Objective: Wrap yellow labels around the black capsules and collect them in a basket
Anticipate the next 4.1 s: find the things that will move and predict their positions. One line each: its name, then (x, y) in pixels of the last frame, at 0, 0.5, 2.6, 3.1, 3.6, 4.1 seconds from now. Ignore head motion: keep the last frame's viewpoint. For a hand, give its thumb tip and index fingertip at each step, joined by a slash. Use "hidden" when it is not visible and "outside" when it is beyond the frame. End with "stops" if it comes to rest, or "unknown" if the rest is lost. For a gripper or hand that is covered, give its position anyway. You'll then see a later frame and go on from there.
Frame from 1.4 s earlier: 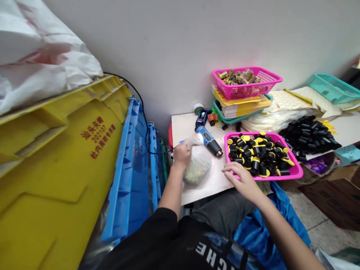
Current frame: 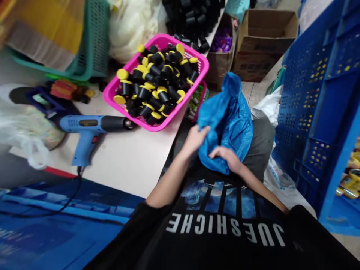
blue woven sack: (226, 124) (219, 121) hidden hidden hidden hidden
pink basket of black capsules: (157, 81) (157, 81) (157, 81) (157, 81) (157, 81) (161, 88)
left hand: (213, 128)/(209, 129) (169, 143)/(162, 129) unknown
right hand: (214, 153)/(208, 155) (230, 152)/(238, 143) unknown

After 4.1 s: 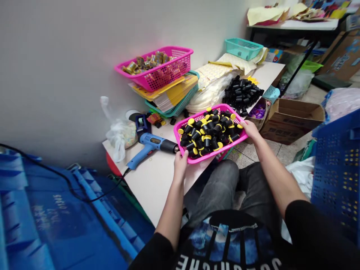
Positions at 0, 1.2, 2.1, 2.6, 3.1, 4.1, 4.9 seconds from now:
pink basket of black capsules: (211, 133) (241, 189) stops
black capsule with yellow cap: hidden hidden (276, 202) (284, 195) (303, 205) hidden hidden
left hand: (188, 149)/(188, 150) (242, 198)/(246, 185) (239, 169)/(239, 167) (248, 174)/(247, 171) (241, 209)/(245, 211) (230, 200)/(227, 180) (217, 181)/(221, 176)
right hand: (241, 121)/(240, 124) (255, 213)/(253, 198) (264, 206)/(273, 193) (280, 199)/(280, 183) (292, 206)/(297, 196) (218, 170)/(214, 165) (224, 181)/(224, 178)

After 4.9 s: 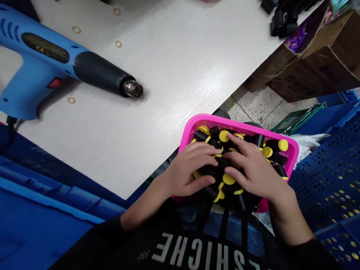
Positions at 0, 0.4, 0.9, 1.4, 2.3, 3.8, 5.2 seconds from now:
black capsule with yellow cap: hidden hidden hidden hidden (259, 160) (264, 205) (230, 156)
yellow printed label sleeve: hidden hidden hidden (264, 176) (240, 169) (263, 212) (232, 159)
left hand: (217, 180)/(221, 165) (232, 161)/(232, 141) (228, 166)/(225, 154) (258, 173)/(250, 150) (238, 166)/(229, 155) (274, 218)/(263, 186) (247, 173)/(237, 161)
right hand: (223, 169)/(221, 157) (246, 151)/(237, 148) (233, 121)/(228, 115) (255, 173)/(256, 171) (252, 165)/(249, 150) (281, 205)/(253, 177) (274, 175)/(267, 157)

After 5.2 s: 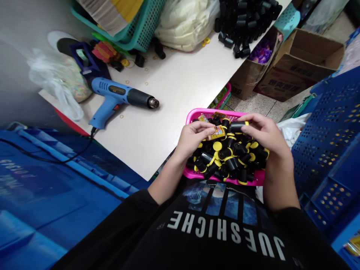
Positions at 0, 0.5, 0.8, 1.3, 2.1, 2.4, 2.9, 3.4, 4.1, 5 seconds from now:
black capsule with yellow cap: (238, 127) (236, 131) (233, 132) (226, 135) (223, 140) (203, 122) hidden hidden hidden hidden
yellow printed label sleeve: (217, 133) (218, 133) (218, 133) (222, 135) (220, 140) (200, 122) hidden hidden hidden hidden
yellow printed label sleeve: hidden hidden hidden hidden hidden (217, 128) (217, 129) (221, 128) (211, 121) (214, 130)
left hand: (217, 130)/(214, 127) (218, 128)/(217, 126) (217, 127)/(218, 125) (228, 136)/(226, 129) (235, 149)/(232, 136) (216, 128)/(213, 119) (207, 120)/(207, 117) (218, 121)/(216, 115) (213, 117)/(209, 114) (213, 126)/(213, 121)
right hand: (237, 129)/(234, 122) (243, 131)/(240, 123) (238, 132)/(236, 125) (243, 127)/(225, 118) (231, 138)/(221, 133) (236, 117)/(225, 120) (222, 131)/(220, 130) (228, 127)/(221, 128) (218, 134)/(212, 124) (224, 139)/(226, 125)

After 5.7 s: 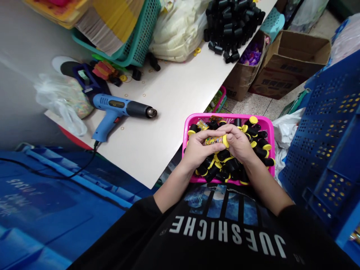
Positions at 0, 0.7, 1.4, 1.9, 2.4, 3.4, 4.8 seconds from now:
black capsule with yellow cap: (218, 141) (201, 126) hidden hidden (203, 126) (203, 126) hidden
yellow printed label sleeve: (214, 141) (202, 125) hidden hidden (203, 125) (203, 125) hidden
black capsule with yellow cap: (252, 122) (252, 122) (252, 122) (251, 121) (238, 131) (223, 139) hidden
yellow printed label sleeve: hidden hidden (219, 128) (215, 132) (220, 134) (219, 139) hidden
left hand: (227, 145)/(223, 134) (215, 140)/(215, 142) (217, 128)/(211, 126) (215, 132)/(212, 125) (218, 135)/(217, 127) (232, 146)/(229, 133) (220, 129)/(218, 127)
right hand: (224, 135)/(217, 132) (216, 116)/(215, 116) (220, 136)/(216, 124) (250, 121)/(253, 117) (241, 131)/(239, 125) (230, 137)/(223, 135) (223, 134)/(223, 137)

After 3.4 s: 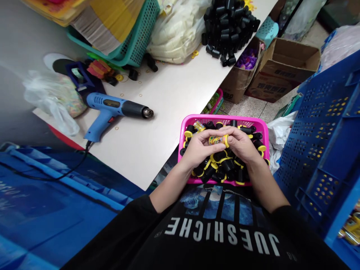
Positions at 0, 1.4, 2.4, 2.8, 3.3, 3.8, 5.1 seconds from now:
black capsule with yellow cap: hidden hidden (246, 140) (244, 139) (244, 139) (239, 127) (223, 138)
yellow printed label sleeve: hidden (218, 141) (215, 132) (217, 134) (218, 135) (221, 135) (219, 138)
left hand: (227, 147)/(225, 135) (216, 130)/(215, 128) (216, 135)/(214, 128) (218, 135)/(215, 128) (218, 134)/(217, 128) (219, 134)/(220, 129) (229, 144)/(227, 134)
right hand: (226, 138)/(219, 136) (219, 136)/(220, 138) (252, 130)/(240, 132) (255, 128)/(238, 127) (240, 134)/(237, 119) (241, 130)/(243, 116) (231, 133)/(222, 134)

